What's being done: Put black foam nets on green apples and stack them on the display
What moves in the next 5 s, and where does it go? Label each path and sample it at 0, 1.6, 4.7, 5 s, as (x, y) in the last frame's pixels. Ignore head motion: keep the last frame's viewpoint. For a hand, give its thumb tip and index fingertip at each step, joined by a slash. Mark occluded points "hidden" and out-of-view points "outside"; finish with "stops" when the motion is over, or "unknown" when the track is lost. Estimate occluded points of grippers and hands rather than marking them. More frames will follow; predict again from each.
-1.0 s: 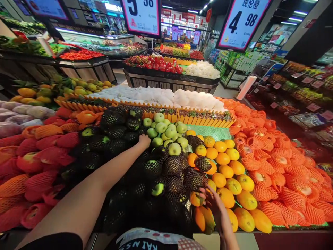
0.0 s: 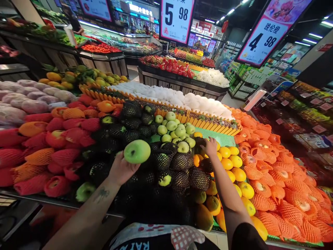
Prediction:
green apple: (137, 151) (174, 192) (168, 197) (147, 168)
black foam net: (200, 144) (190, 234) (171, 197) (152, 168)
left hand: (124, 154)/(132, 152) (169, 213)/(180, 197) (170, 218)/(172, 180) (153, 180)/(148, 153)
right hand: (202, 144)/(203, 141) (203, 223)/(196, 210) (184, 194)/(188, 182) (175, 186)/(187, 172)

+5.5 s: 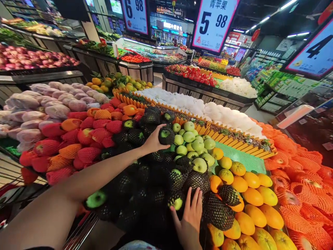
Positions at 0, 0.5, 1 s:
left hand: (170, 145)/(166, 125) (166, 153)/(177, 145) (182, 139)/(181, 137)

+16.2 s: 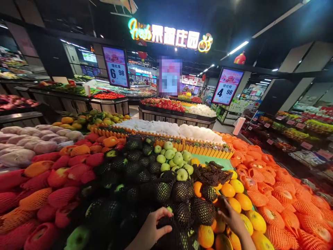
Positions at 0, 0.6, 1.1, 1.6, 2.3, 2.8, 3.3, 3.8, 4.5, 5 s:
green apple: hidden hidden hidden (178, 158) (181, 201) (178, 201) (175, 198) (175, 198) (178, 213) (180, 211)
black foam net: hidden (181, 244) (185, 238) (203, 218) (215, 214) (199, 222) (198, 243) (178, 212) (179, 223) (182, 218)
left hand: (170, 230)/(171, 220) (177, 237)/(174, 238) (179, 223)/(179, 209) (182, 164)/(182, 155) (180, 215)/(183, 193) (177, 211)/(180, 190) (182, 229)/(185, 229) (171, 199)/(170, 205) (169, 209)/(174, 207) (172, 208)/(171, 192)
right hand: (220, 208)/(222, 198) outside/(177, 237) (204, 237)/(189, 232) (215, 233)/(200, 223) (217, 224)/(214, 214) (205, 237)/(199, 219) (199, 223)/(190, 218) (178, 188)/(181, 191) (184, 201)/(183, 206) unknown

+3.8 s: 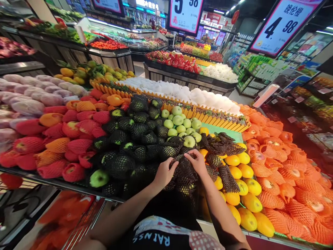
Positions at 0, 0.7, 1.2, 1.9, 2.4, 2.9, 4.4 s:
green apple: (182, 161) (183, 174) (186, 174) (192, 173) (192, 175) (174, 174) hidden
black foam net: (183, 172) (184, 181) (187, 178) (193, 174) (192, 177) (177, 177) hidden
left hand: (177, 162)/(176, 166) (175, 169)/(180, 168) (178, 171)/(178, 156) (179, 174)/(184, 166) (175, 184)/(181, 168) (173, 197)/(176, 159) (155, 125)/(145, 113)
right hand: (185, 154)/(188, 156) (190, 165)/(188, 168) unknown

